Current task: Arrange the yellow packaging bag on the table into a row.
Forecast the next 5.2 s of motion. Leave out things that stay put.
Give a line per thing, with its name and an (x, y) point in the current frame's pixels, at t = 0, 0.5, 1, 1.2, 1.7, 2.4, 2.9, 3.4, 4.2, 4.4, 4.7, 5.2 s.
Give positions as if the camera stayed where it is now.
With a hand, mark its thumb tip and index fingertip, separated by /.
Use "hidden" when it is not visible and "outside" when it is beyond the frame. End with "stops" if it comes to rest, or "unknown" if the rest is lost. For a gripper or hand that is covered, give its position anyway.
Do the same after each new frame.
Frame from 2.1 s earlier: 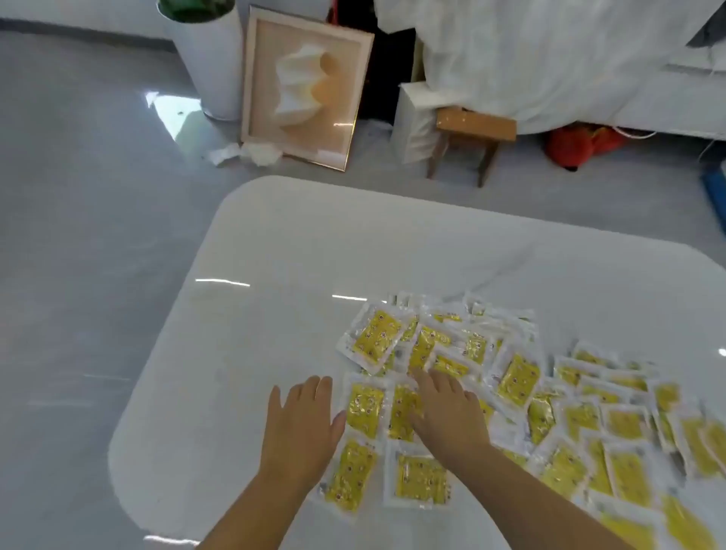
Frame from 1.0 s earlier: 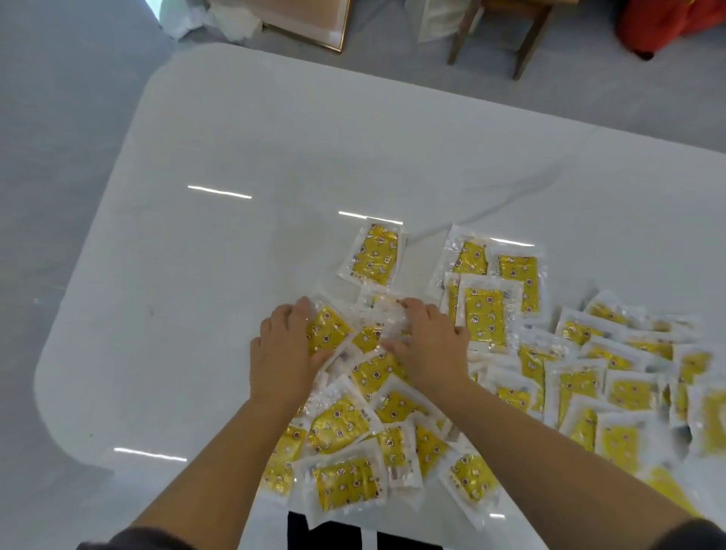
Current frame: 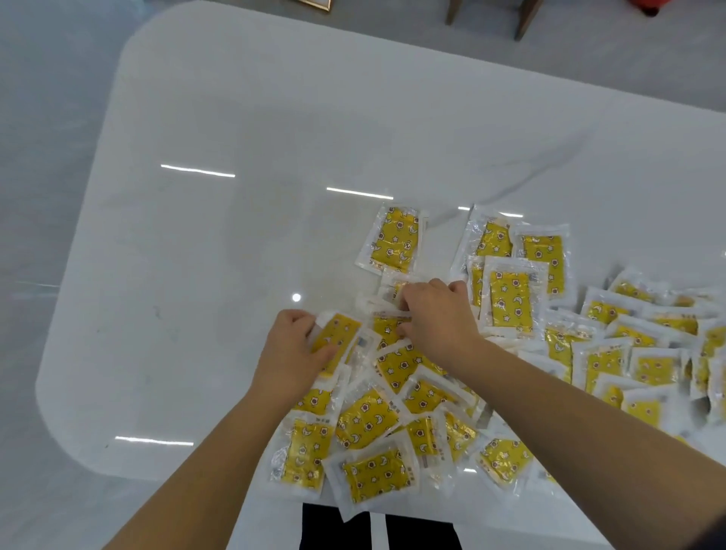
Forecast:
yellow packaging bag: (337, 340) (335, 330) (274, 298) (301, 297) (278, 260) (278, 59) (238, 71) (234, 65) stops
yellow packaging bag: hidden hidden (303, 354) (312, 364) (297, 326) (267, 113) (271, 74) stops
yellow packaging bag: (389, 327) (388, 329) (355, 309) (358, 313) (325, 266) (323, 85) (334, 84) stops
yellow packaging bag: (397, 293) (394, 291) (401, 306) (391, 314) (372, 271) (360, 93) (393, 106) (390, 100) stops
yellow packaging bag: (396, 238) (396, 238) (396, 238) (396, 238) (396, 238) (396, 238) (396, 238) (396, 238) (369, 237) (334, 250) (328, 279) (362, 264)
yellow packaging bag: hidden hidden hidden hidden hidden hidden hidden (395, 287) (400, 290) (408, 289) (372, 275) (371, 302)
left hand: (335, 341)/(321, 336) (331, 331)/(313, 338) (276, 297)/(279, 287) (300, 296)/(307, 285) (283, 263)/(285, 253) (264, 48)/(259, 54) (222, 72)/(198, 61) (327, 237)/(299, 209) (381, 235)/(364, 236) (339, 251)/(330, 238) (321, 259)/(338, 261) (376, 290)/(328, 272)
right hand: (394, 319)/(401, 304) (397, 314)/(400, 310) (403, 268)/(390, 266) (388, 284)/(366, 280) (364, 260)/(365, 246) (360, 85)/(369, 76) (396, 93)/(429, 69) (423, 231)/(436, 200) (420, 293)/(436, 296) (427, 280)/(436, 287) (396, 247)/(398, 253) (397, 282)/(400, 255)

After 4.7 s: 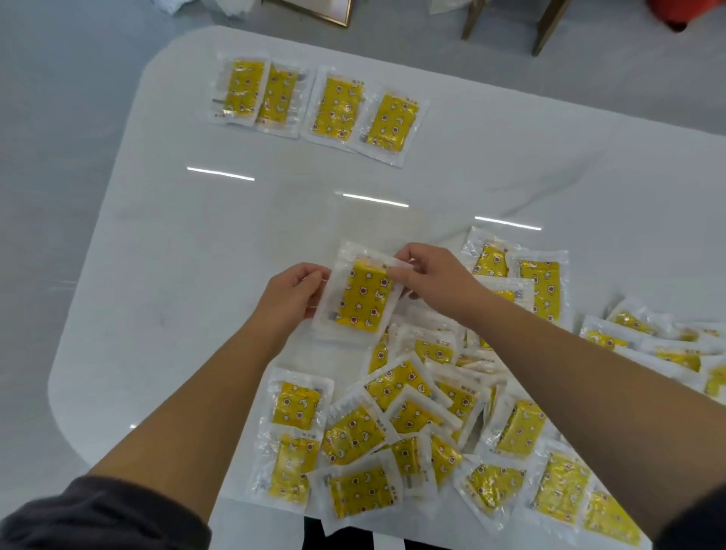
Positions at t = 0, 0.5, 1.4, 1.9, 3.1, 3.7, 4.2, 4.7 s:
yellow packaging bag: (322, 297) (358, 282) (241, 329) (224, 340) (395, 282) (417, 185) (419, 139) (418, 137)
yellow packaging bag: (364, 295) (365, 320) (220, 363) (201, 374) (368, 296) (381, 182) (384, 123) (381, 122)
yellow packaging bag: (293, 468) (293, 468) (293, 468) (289, 448) (414, 283) (479, 188) (460, 151) (459, 152)
yellow packaging bag: (296, 405) (295, 404) (292, 403) (290, 387) (435, 274) (512, 189) (502, 151) (501, 156)
left hand: (316, 277)/(333, 280) (370, 308)/(325, 288) (224, 351)/(207, 338) (206, 360)/(201, 354) (370, 286)/(373, 285) (391, 168)/(380, 162) (387, 101)/(372, 101) (412, 204)/(403, 188)
right hand: (389, 269)/(391, 275) (392, 302)/(396, 274) (283, 450)/(288, 358) (287, 403)/(288, 374) (422, 271)/(424, 273) (494, 180)/(498, 177) (514, 135)/(513, 142) (520, 214)/(526, 193)

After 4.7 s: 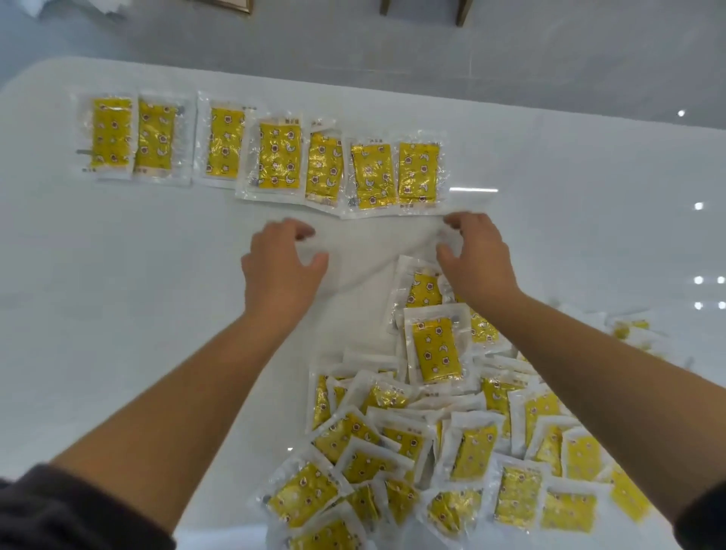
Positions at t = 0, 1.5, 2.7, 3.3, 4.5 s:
yellow packaging bag: hidden (380, 389) (294, 356) (338, 292) (394, 165)
yellow packaging bag: hidden (356, 430) (280, 418) (379, 305) (428, 180)
yellow packaging bag: (437, 349) (447, 368) (347, 409) (442, 304) (475, 167)
yellow packaging bag: hidden hidden hidden (498, 312) (540, 175)
left hand: (325, 249)/(313, 231) (368, 422)/(361, 394) (274, 381)/(275, 369) (357, 297)/(357, 295) (391, 195)/(363, 169)
right hand: (441, 240)/(446, 215) (456, 363)/(445, 365) (349, 407)/(341, 408) (458, 304)/(447, 303) (548, 187)/(559, 170)

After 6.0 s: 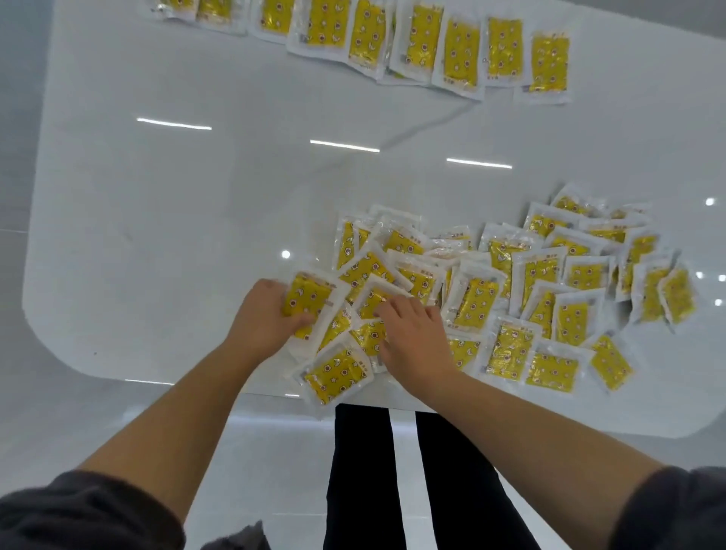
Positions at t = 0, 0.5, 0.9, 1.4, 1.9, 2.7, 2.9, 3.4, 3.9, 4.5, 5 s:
yellow packaging bag: (307, 303) (333, 322) (281, 298) (326, 320) (302, 310) (310, 226) (380, 164) (461, 41) (428, 39) (440, 43) (440, 43)
yellow packaging bag: (336, 374) (336, 377) (321, 326) (364, 356) (352, 349) (387, 221) (450, 144) (530, 52) (537, 52) stops
yellow packaging bag: hidden hidden hidden hidden hidden (424, 229) (491, 151) (569, 54) (590, 77) (595, 74) (595, 74)
left hand: (314, 317)/(305, 313) (325, 330)/(314, 314) (278, 313)/(271, 298) (321, 337)/(309, 321) (311, 323)/(284, 294) (334, 219)/(306, 207) (407, 157)/(383, 145) (481, 34)/(457, 23) (443, 26)/(414, 22) (432, 187)/(417, 174) (395, 304)/(350, 240)
right hand: (391, 344)/(377, 319) (374, 376)/(363, 355) (355, 386)/(331, 358) (391, 342)/(365, 329) (382, 348)/(359, 315) (408, 221)/(419, 227) (482, 151)/(481, 147) (561, 54)/(567, 42) (595, 72)/(616, 58) (549, 165)/(548, 132) (433, 285)/(417, 270)

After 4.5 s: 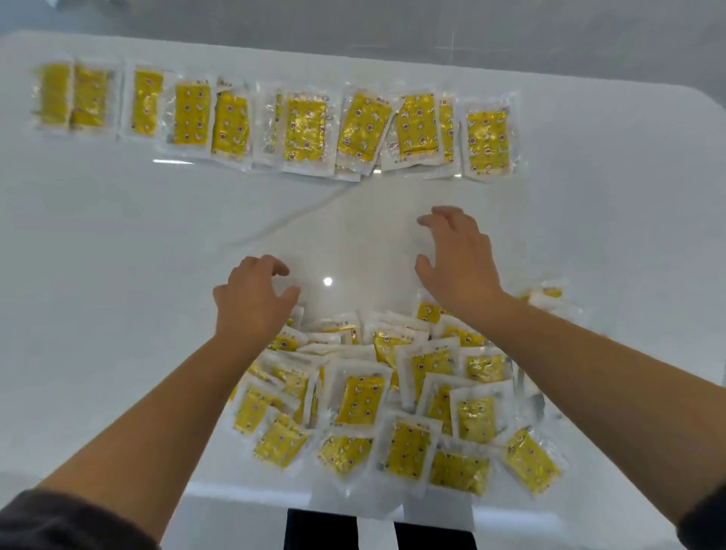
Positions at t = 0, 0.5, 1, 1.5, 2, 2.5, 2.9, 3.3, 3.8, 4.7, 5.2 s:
yellow packaging bag: hidden (251, 362) (214, 365) (153, 358) (145, 356) (157, 360) (161, 357) (159, 357) (131, 331) (357, 104) (347, 101)
yellow packaging bag: (259, 411) (265, 398) (233, 403) (185, 388) (175, 388) (186, 393) (189, 392) (187, 391) (184, 359) (389, 145) (406, 131)
yellow packaging bag: (280, 440) (280, 440) (280, 440) (280, 440) (280, 440) (282, 404) (278, 418) (257, 416) (236, 349) (428, 138) (460, 128)
yellow packaging bag: hidden hidden (289, 385) (296, 376) (296, 373) (283, 369) (273, 366) (262, 363) (252, 303) (478, 115) (514, 104)
left hand: (296, 283)/(284, 268) (270, 402)/(224, 335) (225, 389)/(210, 370) (167, 378)/(162, 370) (157, 379)/(155, 366) (167, 383)/(165, 368) (172, 381)/(170, 366) (170, 379)/(170, 363) (164, 349)/(158, 329) (378, 127)/(375, 117) (356, 80)/(337, 92)
right hand: (421, 253)/(422, 215) (298, 388)/(285, 369) (273, 424)/(275, 386) (299, 450)/(269, 416) (272, 416)/(272, 409) (305, 389)/(273, 381) (301, 388)/(272, 388) (293, 397)/(246, 391) (235, 334)/(250, 317) (456, 136)/(459, 127) (504, 120)/(517, 129)

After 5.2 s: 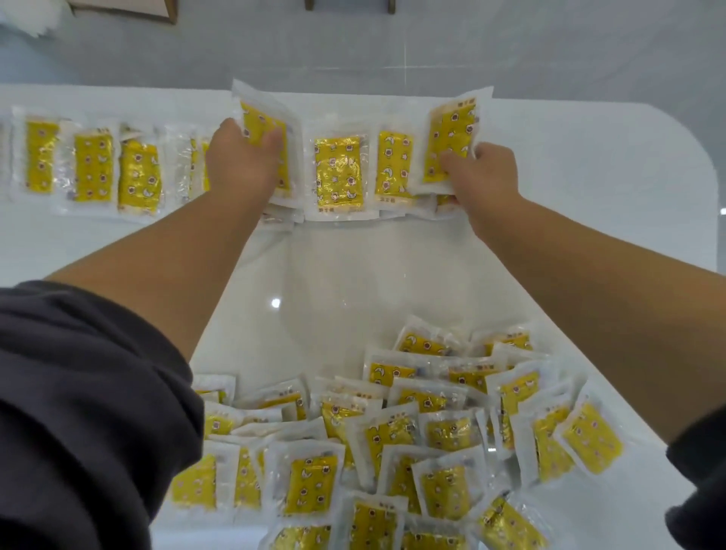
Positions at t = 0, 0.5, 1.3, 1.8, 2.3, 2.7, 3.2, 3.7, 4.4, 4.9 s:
yellow packaging bag: (265, 145) (255, 171) stops
yellow packaging bag: (451, 138) (457, 172) stops
small stack of yellow bags: hidden (394, 376) (394, 376) (319, 410) (242, 398) (218, 392) (250, 375) (173, 353) (52, 174) (45, 166)
yellow packaging bag: (195, 481) (195, 481) (195, 481) (195, 481) (195, 481) (186, 484) (147, 477) (62, 379) outside outside
yellow packaging bag: hidden (204, 422) (204, 422) (204, 422) (204, 422) (194, 416) (179, 408) (105, 298) outside outside
left hand: (271, 123)/(253, 136) (268, 221)/(236, 191) (370, 404)/(353, 374) (320, 381)/(289, 392) (132, 367)/(153, 384) (200, 467)/(148, 398) (161, 433)/(143, 447) (92, 335)/(107, 317) outside outside
right hand: (442, 157)/(457, 167) (476, 214)/(492, 194) (415, 408)/(405, 366) (314, 423)/(333, 381) (240, 401)/(246, 396) (219, 397)/(216, 379) (246, 377)/(244, 365) (167, 353)/(168, 341) (34, 172)/(55, 163) (42, 164)/(44, 166)

